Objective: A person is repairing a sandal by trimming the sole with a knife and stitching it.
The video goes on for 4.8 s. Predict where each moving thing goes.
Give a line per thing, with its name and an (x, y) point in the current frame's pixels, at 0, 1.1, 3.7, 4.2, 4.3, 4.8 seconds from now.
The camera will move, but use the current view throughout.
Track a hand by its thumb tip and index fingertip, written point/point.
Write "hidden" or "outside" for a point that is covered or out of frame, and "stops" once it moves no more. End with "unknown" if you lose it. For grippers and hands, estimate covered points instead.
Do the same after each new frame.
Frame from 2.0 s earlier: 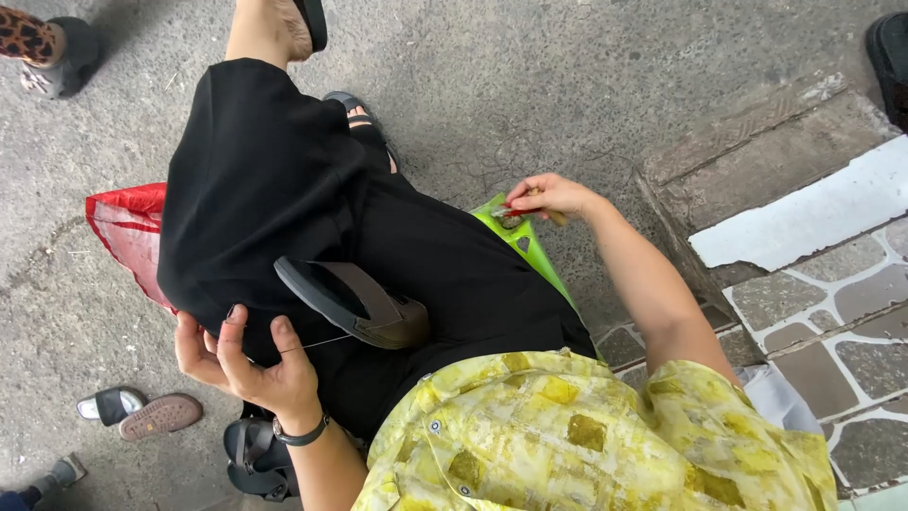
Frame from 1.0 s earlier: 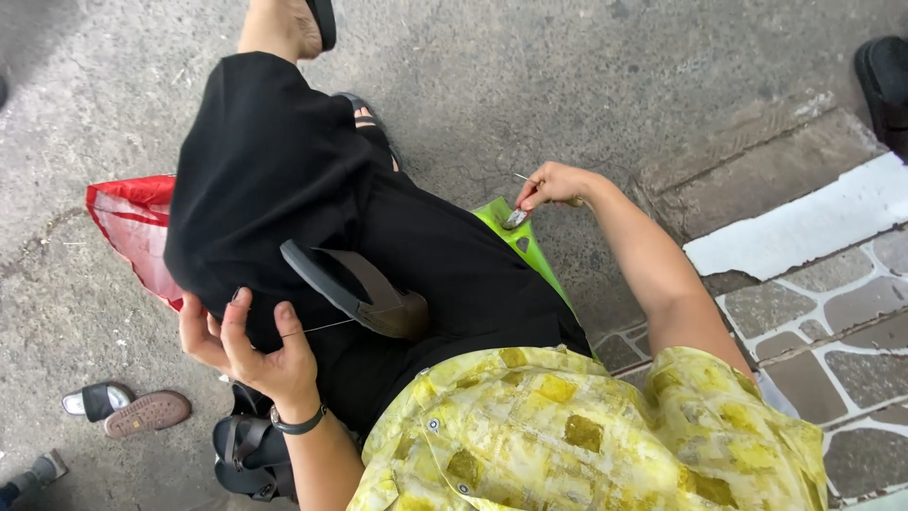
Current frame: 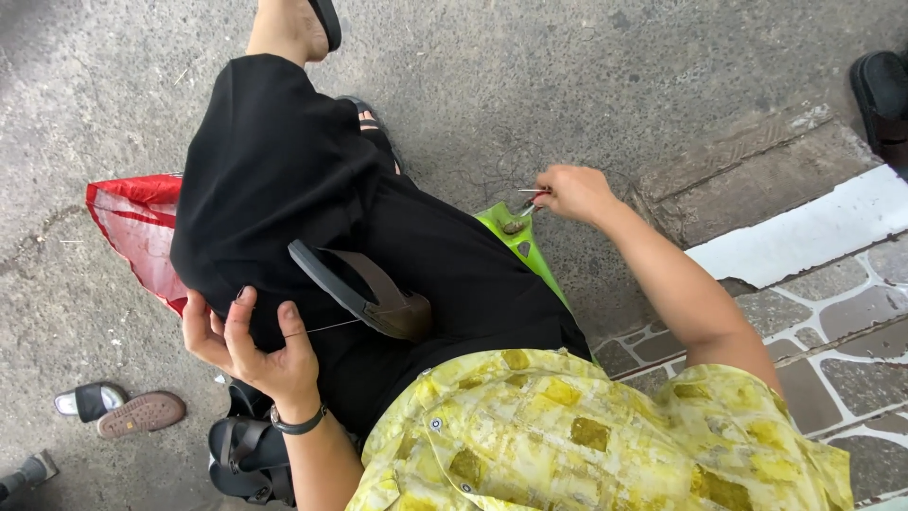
wooden-handled stitching awl: (542, 190) (523, 198) hidden hidden hidden hidden
left hand: (287, 300)/(249, 290) (284, 298)/(245, 290) (233, 320)/(211, 314) (237, 324)/(220, 320) (245, 330)/(221, 329) (267, 374)/(160, 371)
right hand: (535, 203)/(543, 197) (513, 228)/(520, 221) unknown

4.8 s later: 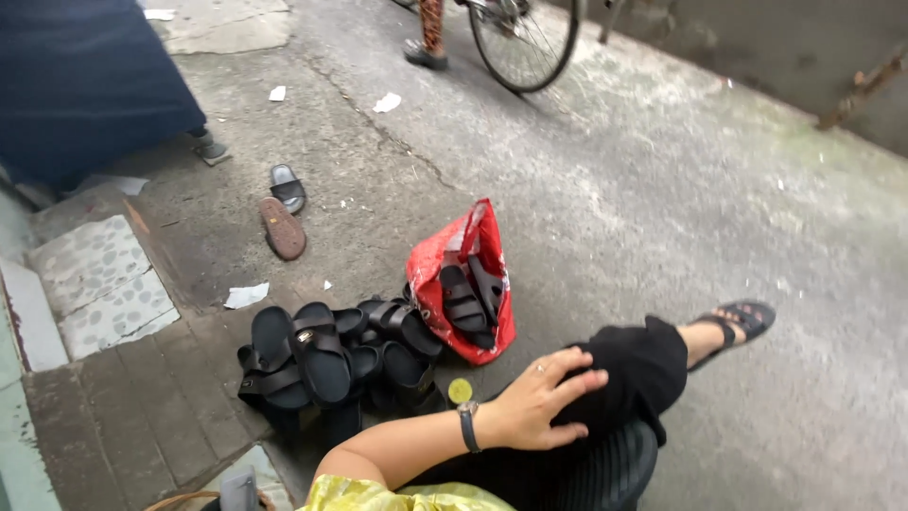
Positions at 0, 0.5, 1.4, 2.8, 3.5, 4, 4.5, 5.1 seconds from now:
black sandal with dark brown straps: (613, 466) (613, 466) (627, 452) (635, 463) (633, 464) (635, 465) (625, 467) outside
red thread snips: hidden hidden outside outside (644, 495) (645, 500) (669, 475) outside
thin stitching thread: hidden hidden (598, 413) hidden (550, 401) (549, 404) hidden hidden
left hand: (585, 430)/(601, 376) (620, 458)/(630, 453) (669, 508)/(656, 509) (628, 480)/(630, 461) (611, 479)/(605, 475) (611, 486)/(601, 481) (575, 455)/(600, 440) (604, 463)/(615, 459)
right hand: (695, 450)/(694, 481) outside outside outside/(686, 505) outside/(661, 498) outside/(664, 505) (639, 472)/(669, 467) outside

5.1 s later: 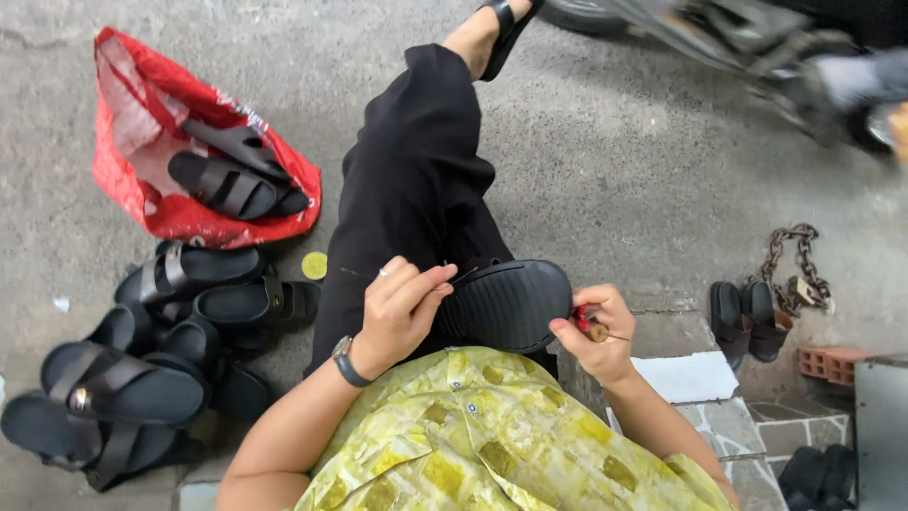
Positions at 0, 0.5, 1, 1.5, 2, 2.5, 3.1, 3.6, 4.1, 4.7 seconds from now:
black sandal with dark brown straps: (504, 304) (491, 302) (523, 231) (510, 238) (435, 243) (450, 238) (453, 234) (453, 235) (461, 232) (444, 230)
red thread snips: (582, 318) (567, 312) (550, 366) (589, 270) (542, 270) (499, 271) (524, 303) (520, 283) (539, 275) hidden
wooden-handled stitching awl: (600, 332) (591, 323) hidden hidden hidden hidden hidden hidden hidden (554, 279)
left hand: (446, 281)/(453, 268) (442, 313)/(454, 269) (481, 259)/(506, 227) (522, 319)/(484, 229) (466, 341)/(423, 258) (468, 317)/(436, 253) (474, 316)/(436, 251) (468, 318)/(441, 249) (480, 317)/(450, 247) (467, 319)/(437, 249)
right hand: (556, 323)/(574, 302) (541, 317)/(552, 282) (542, 363)/(530, 337) (573, 274)/(569, 246) (464, 281)/(456, 253) (480, 281)/(475, 267) (519, 305)/(524, 308) (511, 286)/(519, 290) (542, 285)/(540, 268) (526, 270)/(528, 268)

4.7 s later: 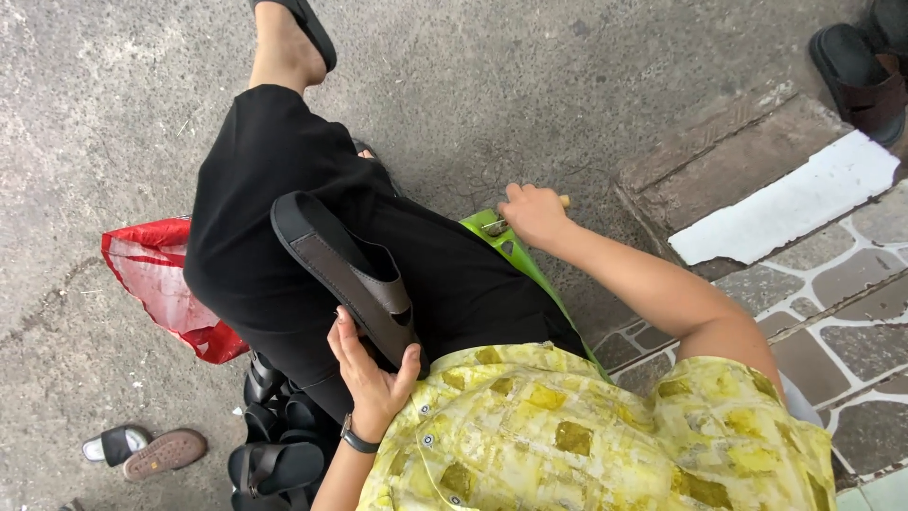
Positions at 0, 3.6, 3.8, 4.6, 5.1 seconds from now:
black sandal with dark brown straps: (348, 280) (321, 330) (358, 283) (348, 295) (358, 286)
wooden-handled stitching awl: (546, 206) hidden hidden (450, 312) (416, 284)
left hand: (417, 348)/(338, 312) (384, 403)/(320, 337) (386, 405)/(315, 343) (411, 387)/(321, 334) (433, 366)/(347, 325)

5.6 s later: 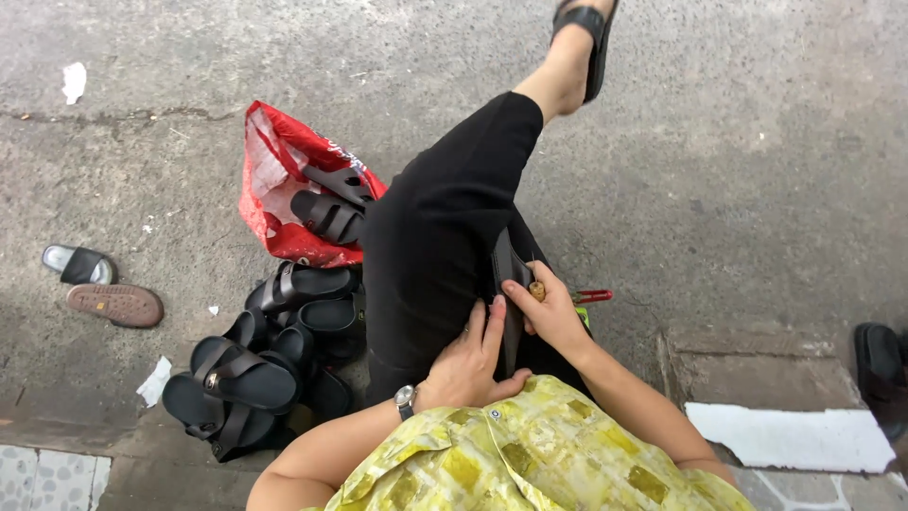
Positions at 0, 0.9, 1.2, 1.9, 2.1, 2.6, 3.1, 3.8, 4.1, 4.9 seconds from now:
black sandal with dark brown straps: (509, 295) (506, 274) (500, 275) (499, 278) (483, 277) (493, 277) (500, 279) stops
wooden-handled stitching awl: (536, 290) hidden hidden (532, 354) (522, 350) (529, 348) (523, 348) hidden hidden hidden
thin stitching thread: hidden hidden hidden (385, 327) (385, 327) (389, 326) (392, 336) (807, 222) (506, 344) (434, 331)
left hand: (528, 376)/(499, 299) (524, 365)/(491, 284) (520, 366)/(488, 283) (501, 365)/(483, 286) (478, 341)/(490, 324) (483, 352)/(489, 347) (483, 352)/(477, 329) (451, 343)/(452, 333) (413, 334)/(413, 328) (368, 304)/(374, 284)
right hand: (506, 286)/(510, 279) (549, 359)/(521, 332) (544, 361)/(514, 335) (523, 372)/(514, 333) (534, 346)/(524, 310) (529, 338)/(520, 334) (514, 356)/(516, 333) (859, 278)/(855, 235) (823, 274)/(818, 239) (555, 349)/(528, 325)

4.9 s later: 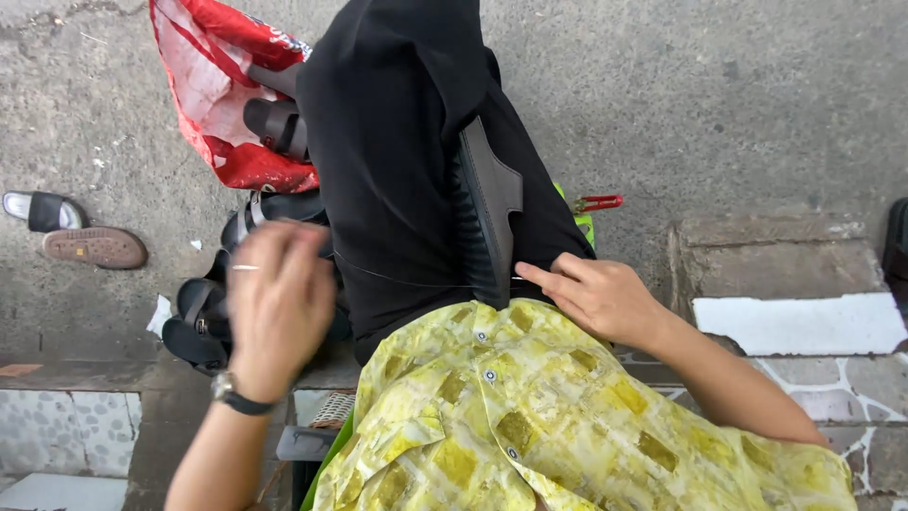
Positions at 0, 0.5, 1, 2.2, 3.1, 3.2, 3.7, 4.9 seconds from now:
black sandal with dark brown straps: (487, 209) (451, 204) (458, 207) (467, 209) (463, 207) (459, 205) (438, 216) (398, 192)
wooden-handled stitching awl: hidden hidden (463, 299) (482, 287) hidden hidden hidden (526, 291)
thin stitching thread: (404, 281) hidden hidden (349, 273) (347, 291) (351, 297) (330, 300) hidden
left hand: (320, 259)/(322, 235) (445, 304)/(419, 226) (458, 314)/(430, 248) (457, 318)/(437, 288) (466, 303)/(455, 269) (469, 304)/(464, 262) (431, 331)/(437, 328) (401, 221)/(430, 241)
right hand: (549, 288)/(517, 263) (490, 303)/(439, 299) (498, 297)/(451, 289) (494, 300)/(485, 284) (534, 299)/(491, 278) (551, 310)/(516, 288) (514, 298)/(507, 287) (503, 302)/(487, 299)

